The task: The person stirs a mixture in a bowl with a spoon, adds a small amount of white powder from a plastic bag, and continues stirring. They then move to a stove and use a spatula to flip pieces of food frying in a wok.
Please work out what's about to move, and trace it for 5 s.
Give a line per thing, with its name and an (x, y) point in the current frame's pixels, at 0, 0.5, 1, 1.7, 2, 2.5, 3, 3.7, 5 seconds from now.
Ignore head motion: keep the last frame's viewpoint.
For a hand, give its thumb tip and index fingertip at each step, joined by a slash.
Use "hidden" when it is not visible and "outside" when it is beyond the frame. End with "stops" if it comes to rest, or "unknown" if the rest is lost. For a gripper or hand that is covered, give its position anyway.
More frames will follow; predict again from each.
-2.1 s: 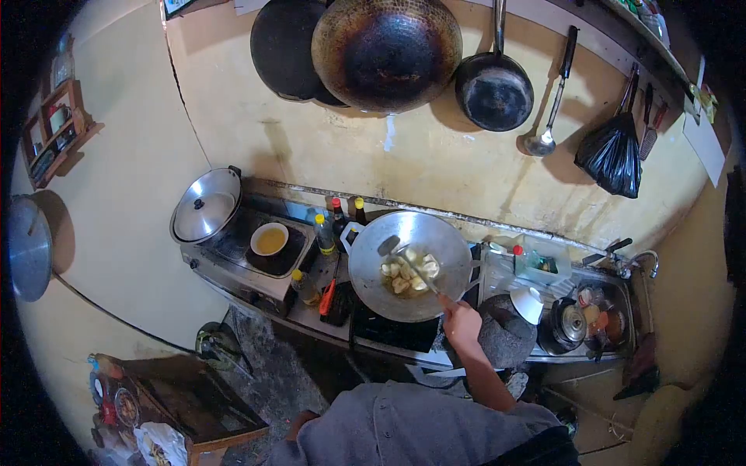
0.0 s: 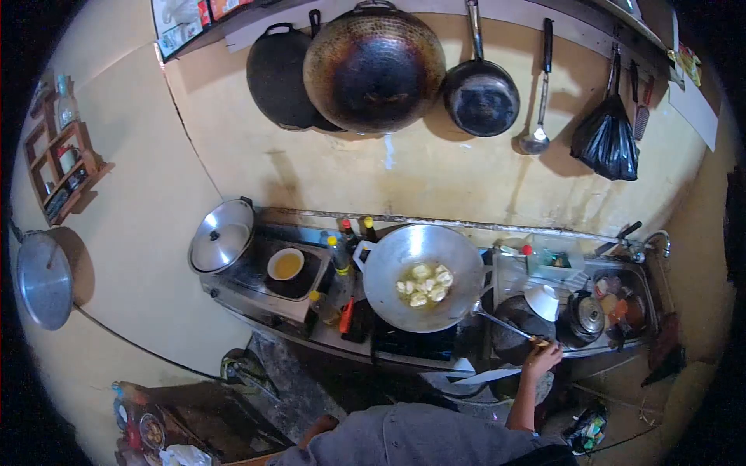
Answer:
right hand: (541, 345)/(554, 340) (481, 423)/(490, 423) (422, 456)/(424, 451) outside outside outside outside outside outside

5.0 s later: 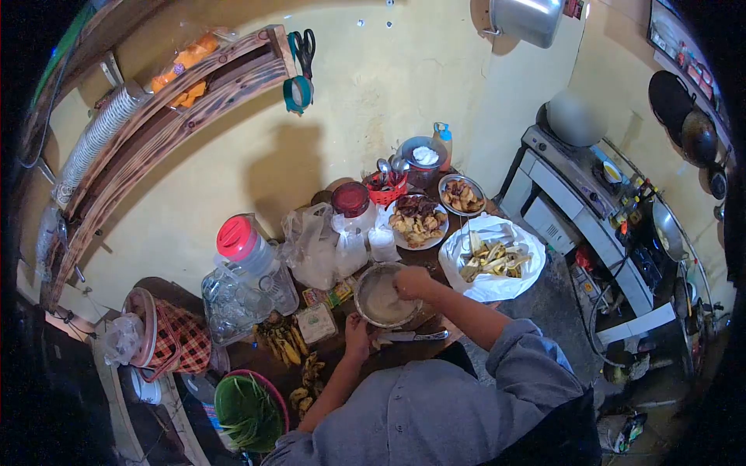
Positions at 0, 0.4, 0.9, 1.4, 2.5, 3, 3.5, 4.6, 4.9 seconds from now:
metal spoon: (396, 298) (391, 287) (391, 288) (374, 287) (393, 293) (401, 286) (405, 296) (387, 284) (380, 280)
right hand: (401, 287)/(402, 287) (393, 276)/(394, 274) (393, 278)/(393, 275) (380, 281)/(382, 276) (397, 280)/(398, 278) (402, 277)/(403, 273) (411, 293)/(414, 288) (389, 285)/(391, 281) (388, 278)/(391, 274)

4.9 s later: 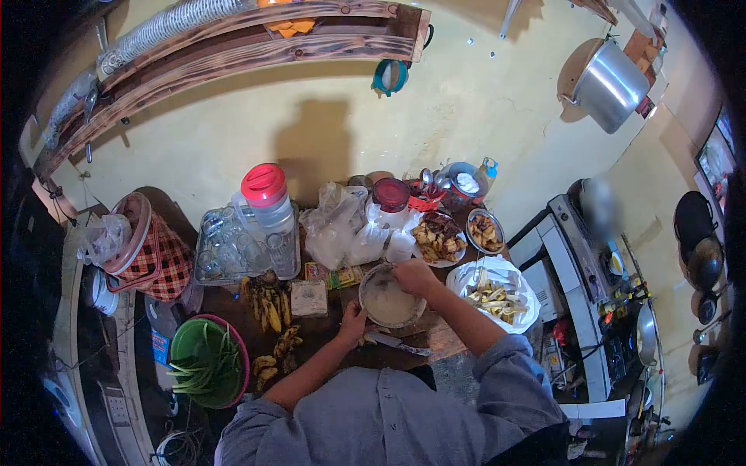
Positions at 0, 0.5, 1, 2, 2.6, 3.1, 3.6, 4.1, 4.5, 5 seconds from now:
metal spoon: (392, 280) (400, 276) (394, 299) (398, 287) (405, 289) (402, 286) (401, 278) (401, 286) (402, 299) (411, 301)
right hand: (401, 281)/(404, 278) (412, 280)/(415, 277) (402, 294)/(406, 296) (402, 287)/(405, 283) (404, 285)/(408, 282) (405, 286)/(409, 282) (406, 286)/(408, 282) (406, 285)/(412, 283) (405, 292)/(406, 291) (417, 297)/(420, 297)

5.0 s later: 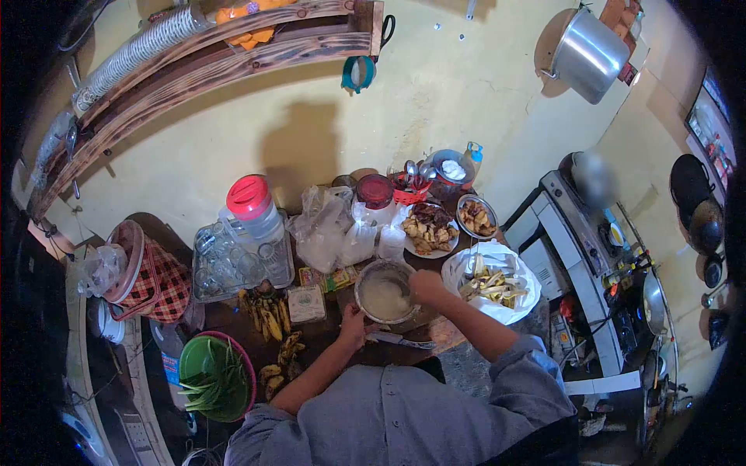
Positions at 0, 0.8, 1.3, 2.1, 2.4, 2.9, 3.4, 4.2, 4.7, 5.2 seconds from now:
metal spoon: (407, 296) (396, 294) (394, 296) (387, 302) (389, 273) (388, 295) (394, 286) (391, 288) (398, 282) (409, 284)
right hand: (412, 291)/(416, 290) (402, 287)/(406, 288) (402, 295)/(403, 294) (395, 303)/(394, 301) (400, 277)/(402, 276) (391, 293)/(397, 293) (400, 291)/(405, 290) (403, 293)/(399, 291) (404, 286)/(402, 285) (409, 280)/(411, 278)

